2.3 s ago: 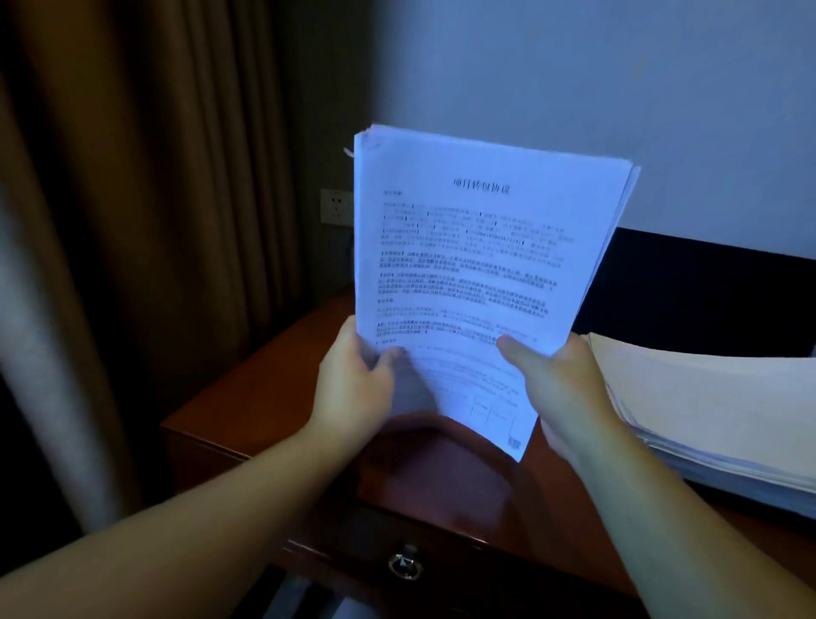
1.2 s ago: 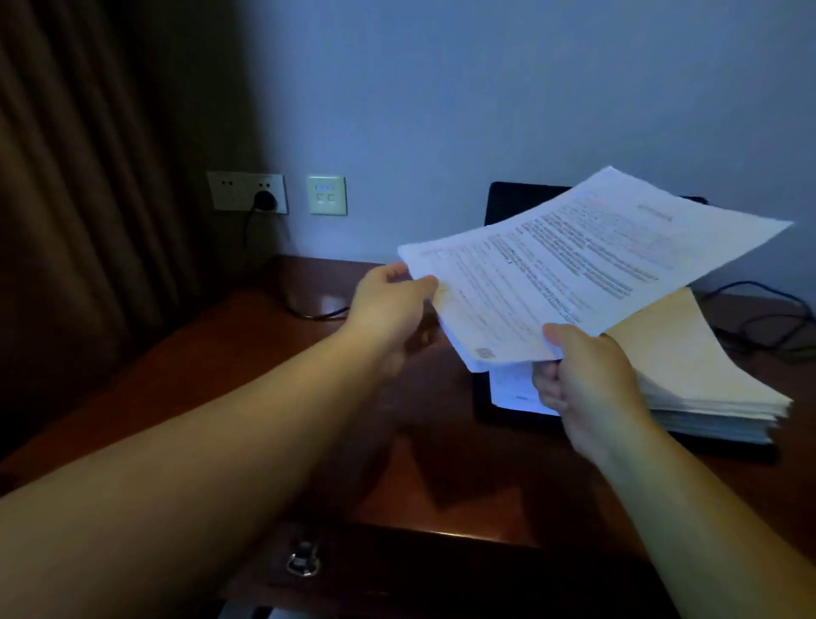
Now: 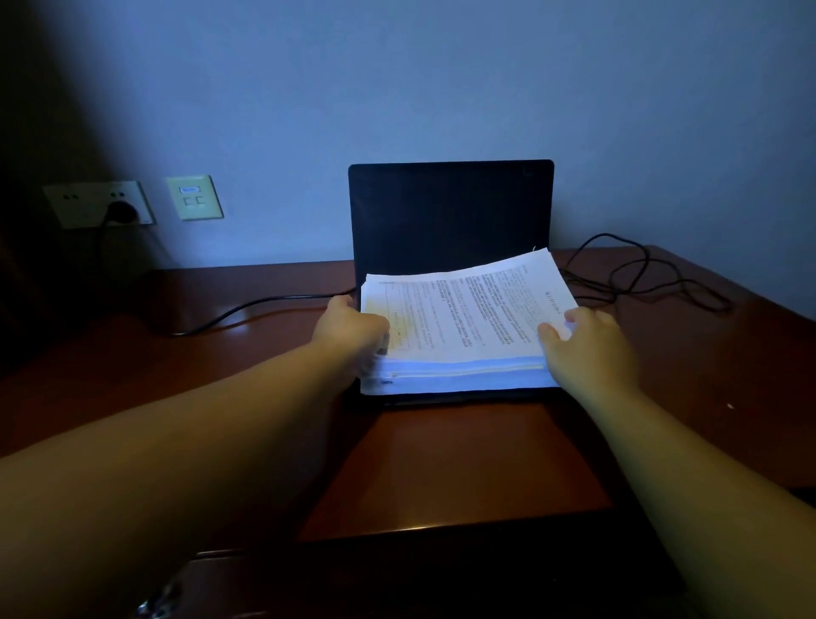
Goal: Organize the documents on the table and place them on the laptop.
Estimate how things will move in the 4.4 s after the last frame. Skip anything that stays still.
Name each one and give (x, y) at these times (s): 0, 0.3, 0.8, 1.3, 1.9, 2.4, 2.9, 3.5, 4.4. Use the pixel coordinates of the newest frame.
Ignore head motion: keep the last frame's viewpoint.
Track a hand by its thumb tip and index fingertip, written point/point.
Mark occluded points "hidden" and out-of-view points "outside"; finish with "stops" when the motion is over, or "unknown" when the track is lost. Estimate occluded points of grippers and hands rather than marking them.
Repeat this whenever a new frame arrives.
stapled printed documents: (465, 313) (461, 314) (423, 318) (372, 332) (300, 328) (228, 340) (207, 390) (104, 272) (83, 276)
thick stack of white papers: (462, 379) (455, 375) (397, 382) (316, 416) outside hidden outside hidden hidden
left hand: (373, 342)/(356, 303) (380, 341)/(373, 324) (345, 337)/(347, 340) (303, 368)/(316, 361) (255, 394)/(241, 358) (95, 379)/(155, 355) (85, 398)/(136, 400) outside outside
right hand: (545, 325)/(565, 315) (537, 330)/(555, 319) (495, 335)/(516, 320) (455, 348)/(476, 329) (352, 346)/(350, 348) (290, 378)/(283, 344) (279, 396)/(259, 368) (203, 295)/(159, 244) (178, 263)/(171, 236)

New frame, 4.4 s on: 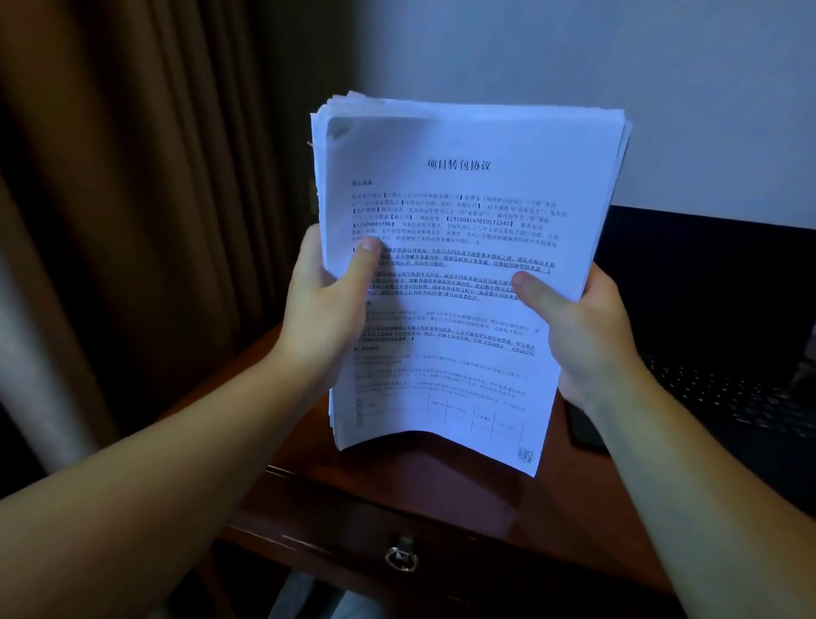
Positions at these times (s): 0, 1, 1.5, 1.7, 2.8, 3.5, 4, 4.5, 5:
stapled printed documents: (453, 274) (463, 262) (467, 277) (466, 293) (477, 287) (473, 284) (474, 289) (474, 289) (463, 288)
left hand: (370, 236)/(365, 221) (385, 256)/(369, 233) (399, 292)/(379, 271) (402, 321)/(378, 296) (410, 334)/(385, 304) (396, 277)/(376, 240) (409, 283)/(379, 248) (415, 295)/(390, 253) (413, 273)/(396, 245)
right hand: (512, 278)/(520, 255) (511, 287)/(529, 254) (500, 304)/(513, 284) (497, 333)/(510, 306) (501, 335)/(515, 311) (503, 335)/(516, 307) (501, 350)/(513, 324) (501, 348)/(516, 320) (507, 333)/(507, 307)

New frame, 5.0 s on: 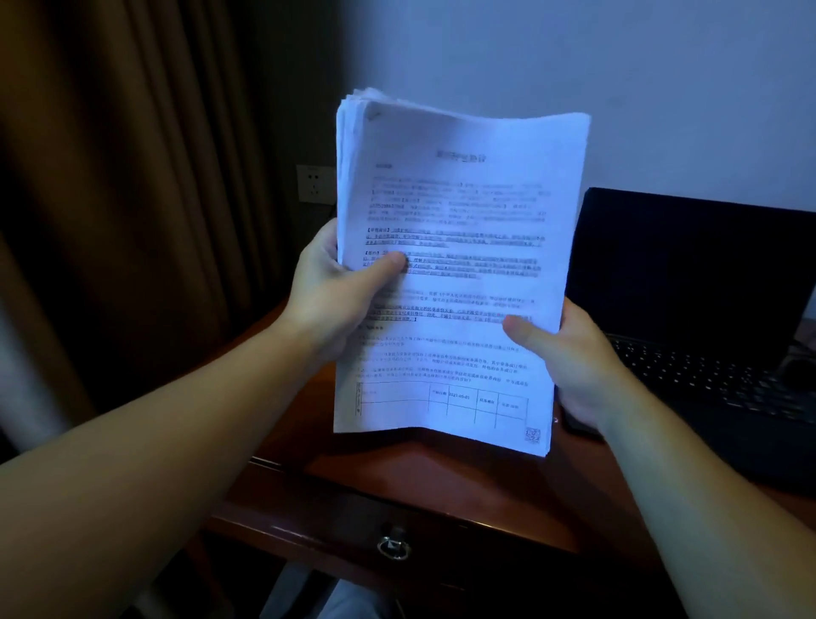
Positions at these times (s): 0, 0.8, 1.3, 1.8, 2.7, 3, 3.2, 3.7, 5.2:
stapled printed documents: (453, 274) (426, 283) (446, 320) (482, 357) (449, 328) stops
left hand: (401, 259)/(384, 230) (378, 274)/(357, 261) (391, 299)/(379, 294) (301, 286)/(341, 328) (331, 310)/(324, 277) (328, 277)/(326, 249) (330, 282)/(324, 251) (326, 274)/(331, 248) (318, 285)/(332, 267)
right hand: (498, 320)/(499, 293) (478, 359)/(489, 330) (508, 359)/(519, 330) (575, 371)/(561, 347) (542, 344)/(559, 299) (575, 317)/(570, 286) (567, 317)/(565, 284) (571, 314)/(562, 281) (549, 340)/(540, 307)

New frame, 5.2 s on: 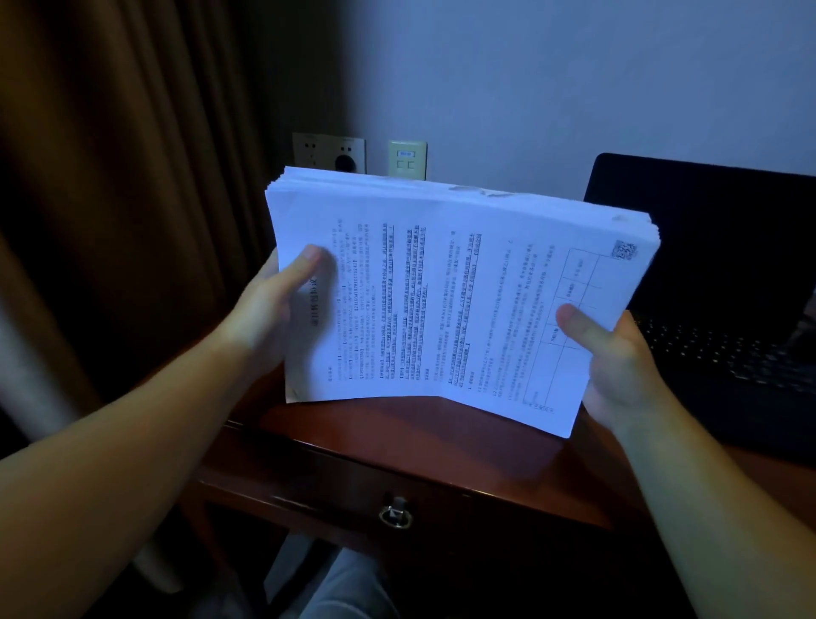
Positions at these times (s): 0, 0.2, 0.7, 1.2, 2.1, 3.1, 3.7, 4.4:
stapled printed documents: (450, 300) (449, 301) (447, 300) (450, 299) (450, 295) (475, 296) (442, 309) (326, 331)
left hand: (315, 251)/(330, 234) (325, 281)/(330, 251) (331, 279)/(332, 249) (338, 287)/(341, 256) (350, 295)/(342, 261) (270, 270)/(340, 290) (402, 333)/(370, 287) (264, 330)/(280, 283)
right hand: (556, 309)/(549, 274) (551, 316)/(549, 281) (547, 313)/(547, 280) (539, 318)/(544, 287) (538, 328)/(537, 292) (536, 333)/(533, 313) (490, 339)/(487, 322) (408, 326)/(384, 336)

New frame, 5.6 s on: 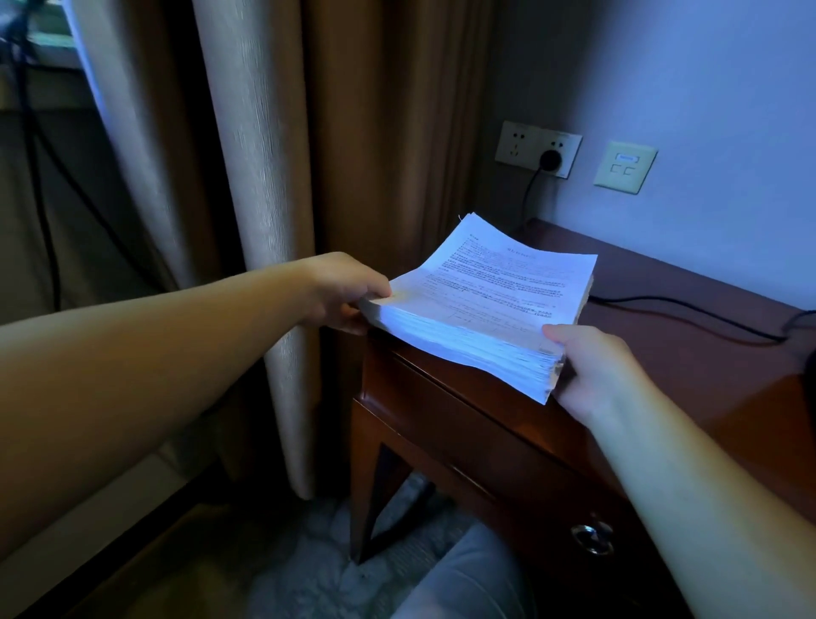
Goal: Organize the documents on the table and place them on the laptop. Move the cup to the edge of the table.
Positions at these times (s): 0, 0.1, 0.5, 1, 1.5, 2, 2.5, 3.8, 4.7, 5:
stapled printed documents: (491, 300) (490, 299) (485, 306) (482, 305) (484, 303) (481, 305) (477, 302) (454, 343) stops
left hand: (386, 302)/(389, 304) (381, 303)/(386, 308) (377, 310)/(388, 312) (398, 328)/(379, 276) (400, 345)/(386, 295) (401, 357)/(377, 292) (403, 354)/(377, 281) (728, 252)/(736, 207) outside outside
right hand: (534, 339)/(534, 326) (534, 339)/(535, 328) (539, 338)/(536, 335) (509, 386)/(541, 330) (501, 404)/(506, 359) (504, 406)/(516, 354) (497, 411)/(517, 353) (762, 280)/(781, 235) outside outside

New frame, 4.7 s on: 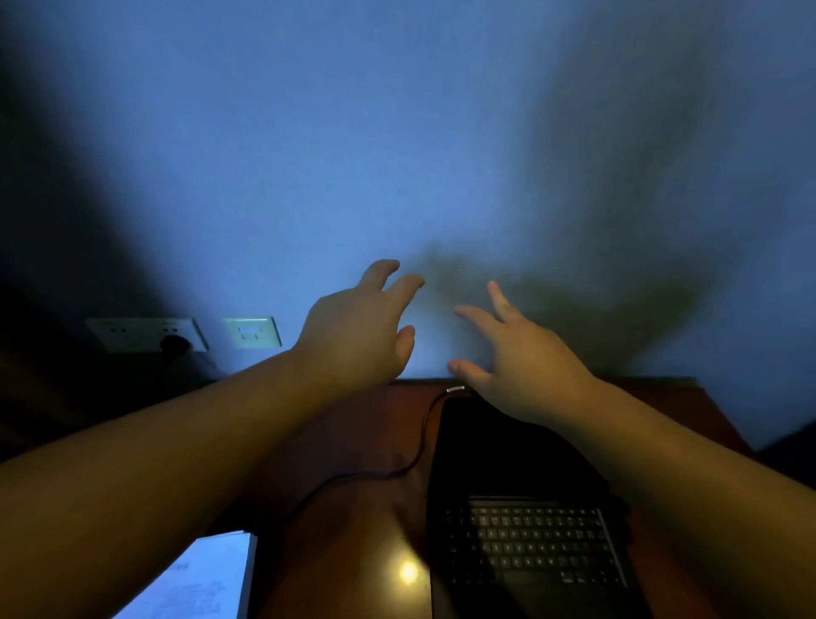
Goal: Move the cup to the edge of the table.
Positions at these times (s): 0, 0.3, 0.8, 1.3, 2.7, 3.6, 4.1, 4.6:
white cup with handle: hidden hidden (537, 405) (537, 405) (626, 366) (719, 386) (715, 390) (721, 394)
left hand: (410, 325)/(416, 274) (457, 336)/(466, 308) (485, 388)/(487, 378) (500, 422)/(503, 432) (602, 357)/(601, 381) (689, 402)/(681, 392) (690, 404)/(681, 394) (699, 404)/(685, 400)
right hand: (447, 364)/(453, 303) (520, 355)/(509, 324) (544, 397)/(507, 381) (562, 426)/(519, 406) (622, 394)/(596, 349) (721, 408)/(719, 389) (721, 411)/(718, 397) (728, 413)/(724, 399)

